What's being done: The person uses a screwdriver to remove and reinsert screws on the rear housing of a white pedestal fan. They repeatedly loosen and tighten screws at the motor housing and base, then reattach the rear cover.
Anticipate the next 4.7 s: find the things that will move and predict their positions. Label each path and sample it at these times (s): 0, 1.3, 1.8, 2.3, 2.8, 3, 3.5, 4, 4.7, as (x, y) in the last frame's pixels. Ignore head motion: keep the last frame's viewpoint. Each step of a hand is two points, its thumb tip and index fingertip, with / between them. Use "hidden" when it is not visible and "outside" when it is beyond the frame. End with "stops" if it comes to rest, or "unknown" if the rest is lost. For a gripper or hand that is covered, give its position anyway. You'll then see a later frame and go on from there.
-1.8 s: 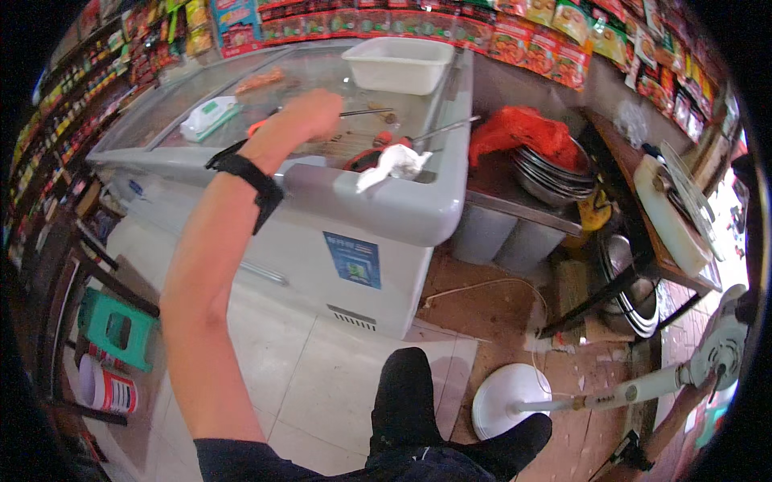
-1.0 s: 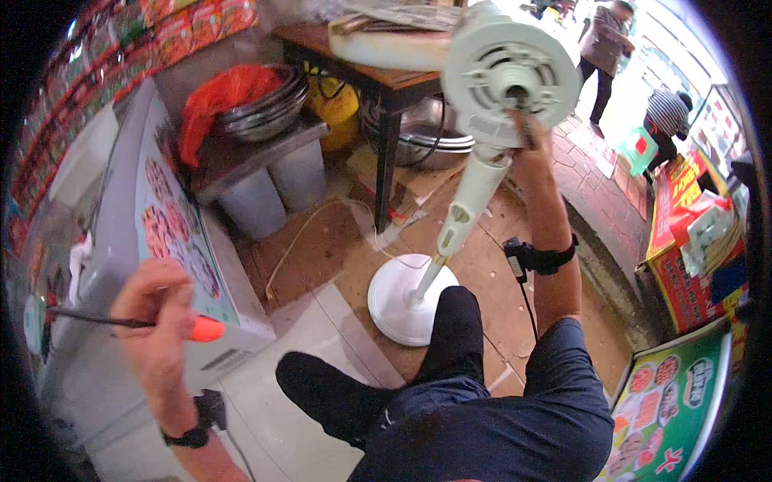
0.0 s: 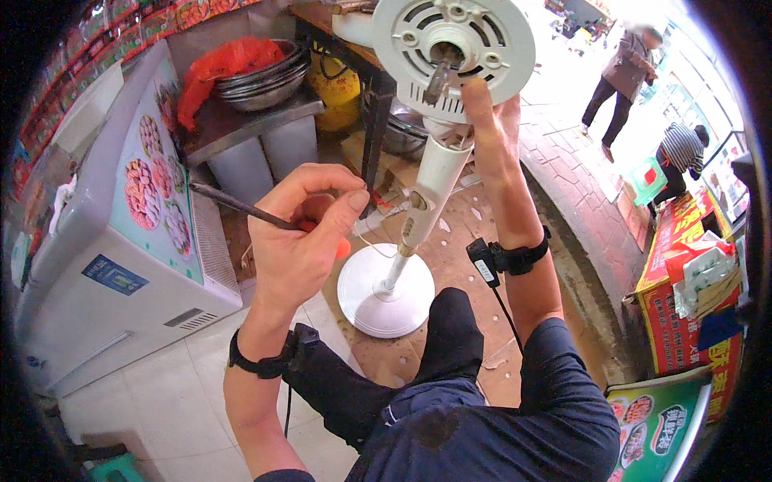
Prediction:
orange-handled screwdriver: (297, 228) (266, 282) (291, 325) (284, 315) (285, 311) (283, 314) (268, 338) (296, 236) (323, 170)
small metal screw: (365, 188) hidden (332, 226) (339, 223) (347, 229) (353, 231) (339, 170) (432, 50) (449, 34)
left hand: (359, 197)/(354, 184) (308, 252)/(298, 212) (312, 331)/(292, 304) (279, 340)/(273, 313) (278, 337)/(278, 309) (271, 339)/(276, 315) (269, 374)/(253, 343) (272, 292)/(281, 237) (288, 230)/(307, 161)
right hand: (451, 84)/(510, 43) (334, 230)/(333, 236) (337, 223)/(332, 219) (350, 223)/(339, 219) (352, 228)/(345, 228) (354, 235)/(347, 231) (344, 178)/(313, 178) (385, 122)/(323, 107) (401, 85)/(354, 69)

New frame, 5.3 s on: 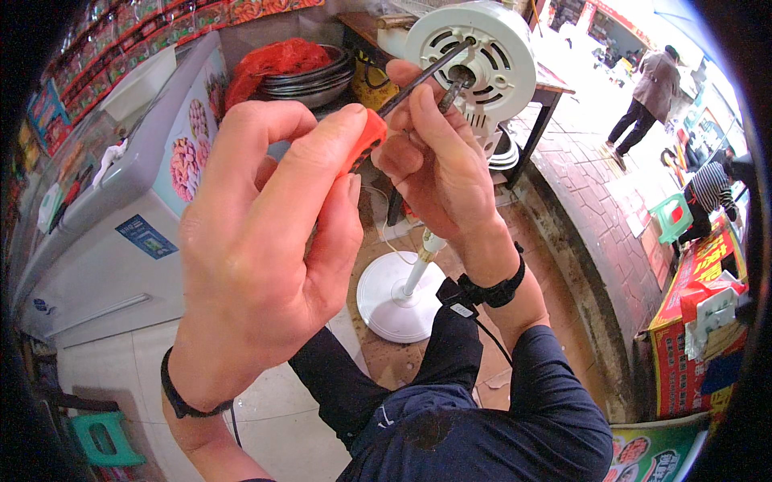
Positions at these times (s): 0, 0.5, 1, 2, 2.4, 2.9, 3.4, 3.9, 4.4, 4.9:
orange-handled screwdriver: (367, 127) (376, 126) (382, 100) (284, 95) (322, 92) (329, 92) (354, 113) (368, 90) (394, 89) (379, 96)
white pedestal fan: (485, 145) (497, 150) (499, 136) (506, 155) (507, 157) (507, 154) (505, 150) (482, 165) (464, 168) (466, 168)
small metal screw: (469, 42) (510, 40) hidden hidden hidden hidden hidden hidden hidden hidden
left hand: (328, 178)/(360, 117) (407, 238)/(311, 60) (379, 266)/(237, 66) (219, 166)/(166, 84) (292, 192)/(164, 74) (292, 174)/(172, 63) (324, 181)/(218, 45) (314, 158)/(232, 29) (385, 209)/(359, 68) (385, 177)/(323, 62)
right hand: (432, 83)/(389, 66) (441, 78)/(399, 74) (472, 67)/(395, 67) (469, 61)/(396, 62) (475, 62)/(402, 66) (477, 60)/(402, 64) (483, 64)/(408, 61) (496, 142)/(508, 116) (459, 124)/(505, 80) (457, 119)/(485, 86)

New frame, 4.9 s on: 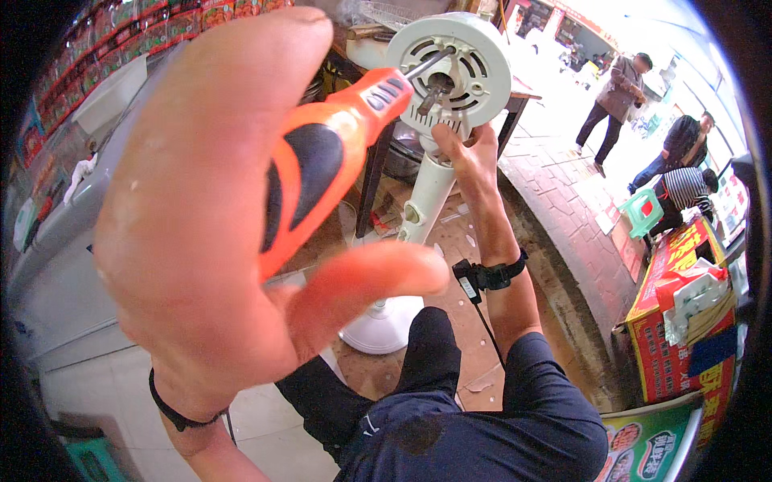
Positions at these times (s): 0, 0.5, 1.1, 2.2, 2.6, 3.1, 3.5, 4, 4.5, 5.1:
orange-handled screwdriver: (359, 111) (324, 104) hidden hidden (275, 165) (363, 116) (380, 101) (414, 72) (393, 90) (414, 105)
white pedestal fan: (435, 178) (452, 129) hidden (372, 327) (491, 93) (442, 168) stops
left hand: (365, 195)/(303, 74) (338, 177)/(350, 74) (348, 178)/(313, 22) (398, 186)/(333, 61) (375, 175)/(328, 60) (376, 189)/(384, 118) (366, 192)/(406, 101) (366, 178)/(379, 92) (379, 181)/(377, 85) (391, 194)/(412, 117)
right hand: (427, 129)/(454, 96) (423, 128)/(450, 98) (425, 121)/(450, 87) (476, 111)/(486, 78) (465, 101)/(490, 64) (460, 103)/(497, 67) (457, 105)/(497, 69) (459, 105)/(497, 70) (465, 103)/(494, 70) (465, 103)/(501, 70)

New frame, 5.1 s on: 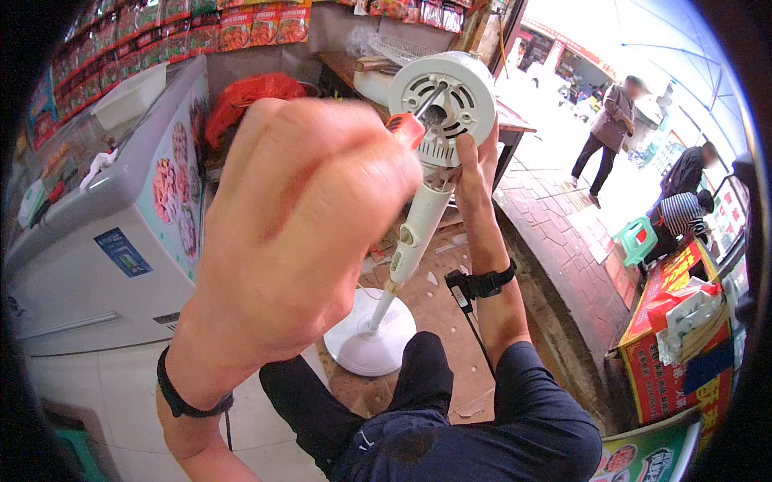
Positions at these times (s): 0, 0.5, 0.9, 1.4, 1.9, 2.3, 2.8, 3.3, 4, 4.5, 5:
orange-handled screwdriver: (404, 129) (370, 145) (358, 144) (356, 150) (359, 157) (350, 162) (298, 163) (391, 187) (396, 185) (329, 242) (327, 264)
white pedestal fan: (432, 195) (429, 197) (429, 197) (430, 197) (431, 194) (431, 196) (430, 200) (434, 196) (433, 195) (427, 207) (443, 215)
left hand: (386, 197)/(400, 135) (360, 213)/(370, 159) (345, 213)/(364, 151) (349, 201)/(378, 160) (350, 218)/(366, 184) (333, 232)/(333, 206) (327, 192)/(305, 161) (434, 196)/(416, 183) (434, 197)/(419, 189) (363, 250)/(350, 236) (350, 270)/(340, 261)
right hand: (456, 134)/(492, 104) (451, 139)/(492, 105) (452, 139)/(491, 105) (455, 138)/(490, 105) (455, 138)/(491, 104) (460, 144)/(491, 104) (467, 153)/(490, 104) (455, 143)/(496, 99) (450, 140)/(488, 101) (445, 177)/(501, 124) (453, 198)/(467, 174)

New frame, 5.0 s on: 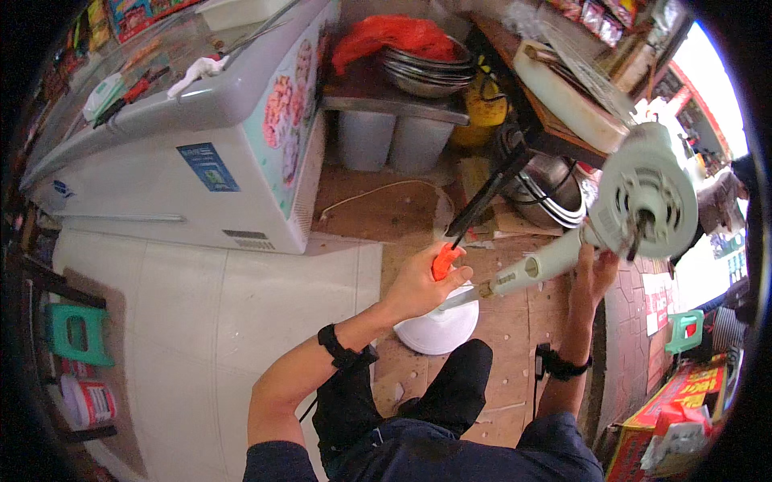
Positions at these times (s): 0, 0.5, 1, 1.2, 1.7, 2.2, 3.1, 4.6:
orange-handled screwdriver: (446, 255) (449, 307) (344, 312) (320, 289) (281, 228) (284, 213) (271, 204) (276, 436)
white pedestal fan: (567, 251) (543, 258) stops
left hand: (468, 274)/(459, 256) (455, 333)/(444, 270) (195, 152)/(202, 151) (174, 106)/(178, 101) (176, 109)/(178, 100) (170, 111)/(174, 102) (171, 110)/(168, 111) unknown
right hand: (584, 240)/(604, 222) (479, 345)/(476, 319) (371, 276)/(336, 285) (343, 255)/(315, 272) (303, 197)/(283, 221) (304, 184)/(285, 211) (278, 179)/(273, 197) (706, 144)/(697, 136)

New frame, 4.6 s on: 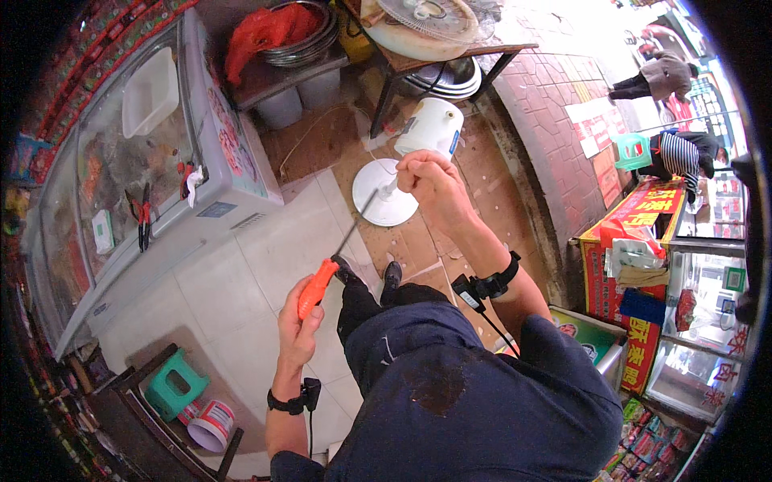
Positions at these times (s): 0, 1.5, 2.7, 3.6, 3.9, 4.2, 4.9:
orange-handled screwdriver: (326, 271) (373, 274) (374, 218) (381, 208) (385, 207) (387, 204) (387, 212)
small metal screw: hidden (420, 210) (430, 113) (430, 98) stops
left hand: (321, 306)/(313, 278) (365, 298)/(359, 278) (372, 241)/(360, 224) (377, 229)/(367, 215) (381, 226)/(372, 212) stops
right hand: (410, 164)/(401, 167) (427, 205)/(416, 207) (419, 158)/(407, 159) (425, 152)/(414, 151) (428, 149)/(415, 148) (428, 151)/(415, 149) (427, 159)/(440, 145)

